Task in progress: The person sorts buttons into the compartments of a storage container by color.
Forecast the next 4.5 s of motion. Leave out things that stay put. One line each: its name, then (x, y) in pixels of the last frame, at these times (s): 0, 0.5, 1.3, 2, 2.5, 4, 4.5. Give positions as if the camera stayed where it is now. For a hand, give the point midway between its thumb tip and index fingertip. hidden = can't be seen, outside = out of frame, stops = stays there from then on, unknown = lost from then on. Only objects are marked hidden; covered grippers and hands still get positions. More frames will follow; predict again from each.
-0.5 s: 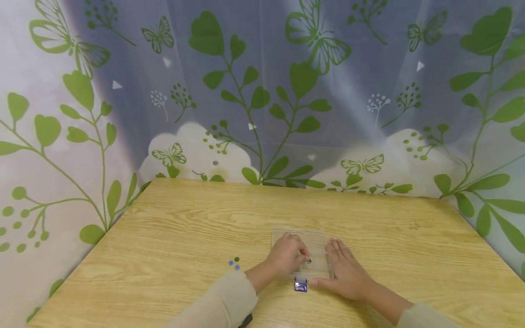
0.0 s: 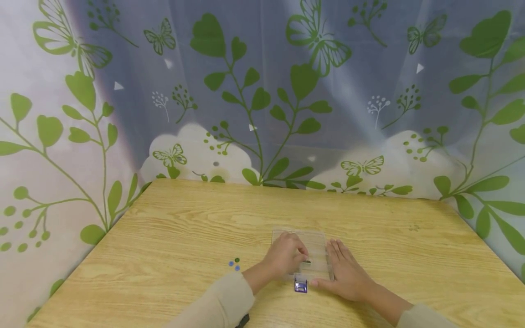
left hand: (304, 253) (298, 250) (288, 251) (281, 249) (273, 249) (247, 247) (242, 252)

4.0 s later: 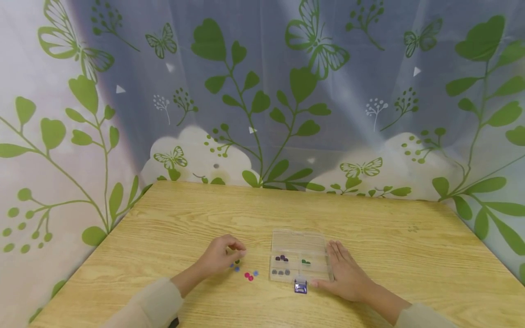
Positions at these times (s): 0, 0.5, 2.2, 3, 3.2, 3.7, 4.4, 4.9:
dark green button: (237, 261) hidden hidden (239, 258) (240, 257) (244, 252) (252, 251) (260, 250)
left hand: (247, 248) (242, 253) (240, 255) (238, 252) (239, 251) (242, 248) (251, 246) (258, 245)

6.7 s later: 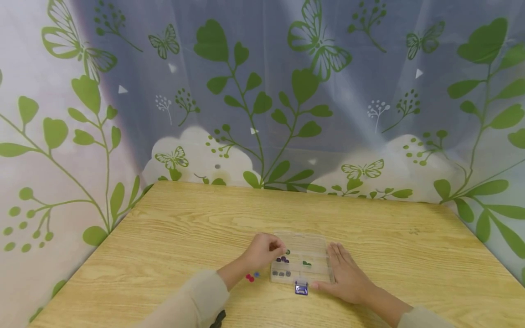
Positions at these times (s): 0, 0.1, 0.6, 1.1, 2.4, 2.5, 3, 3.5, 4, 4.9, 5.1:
dark green button: (288, 251) (289, 252) (299, 254) (306, 256) (308, 264) stops
left hand: (284, 248) (286, 248) (294, 250) (302, 251) (305, 256) (304, 256) (295, 247) (287, 247) (279, 248) (264, 247) (261, 249)

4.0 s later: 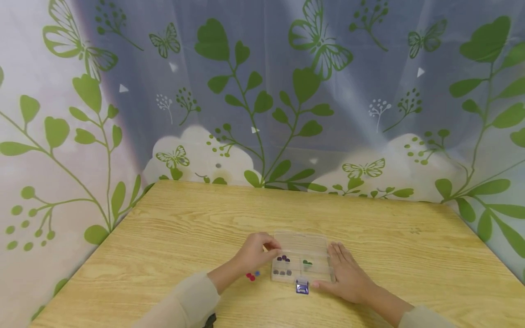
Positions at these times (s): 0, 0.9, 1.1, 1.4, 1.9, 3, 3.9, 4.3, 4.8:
left hand: (280, 247) (265, 246) (262, 249) (255, 250) (241, 254) (237, 259) stops

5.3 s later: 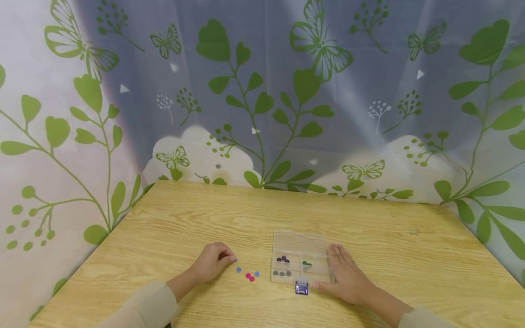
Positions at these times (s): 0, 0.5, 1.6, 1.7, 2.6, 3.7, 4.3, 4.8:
light blue button: (235, 261) (234, 261) (241, 257) (243, 257) (256, 256) (275, 260) (287, 262) (299, 267)
left hand: (236, 254) (236, 254) (243, 252) (244, 252) (256, 251) (273, 253) (285, 256) (296, 259)

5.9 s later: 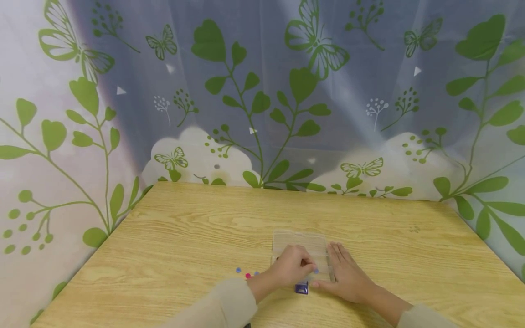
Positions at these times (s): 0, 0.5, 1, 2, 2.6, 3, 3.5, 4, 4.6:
left hand: (313, 264) (314, 267) (310, 263) (281, 253) (270, 253) (264, 254) (252, 255) (245, 260) (242, 264)

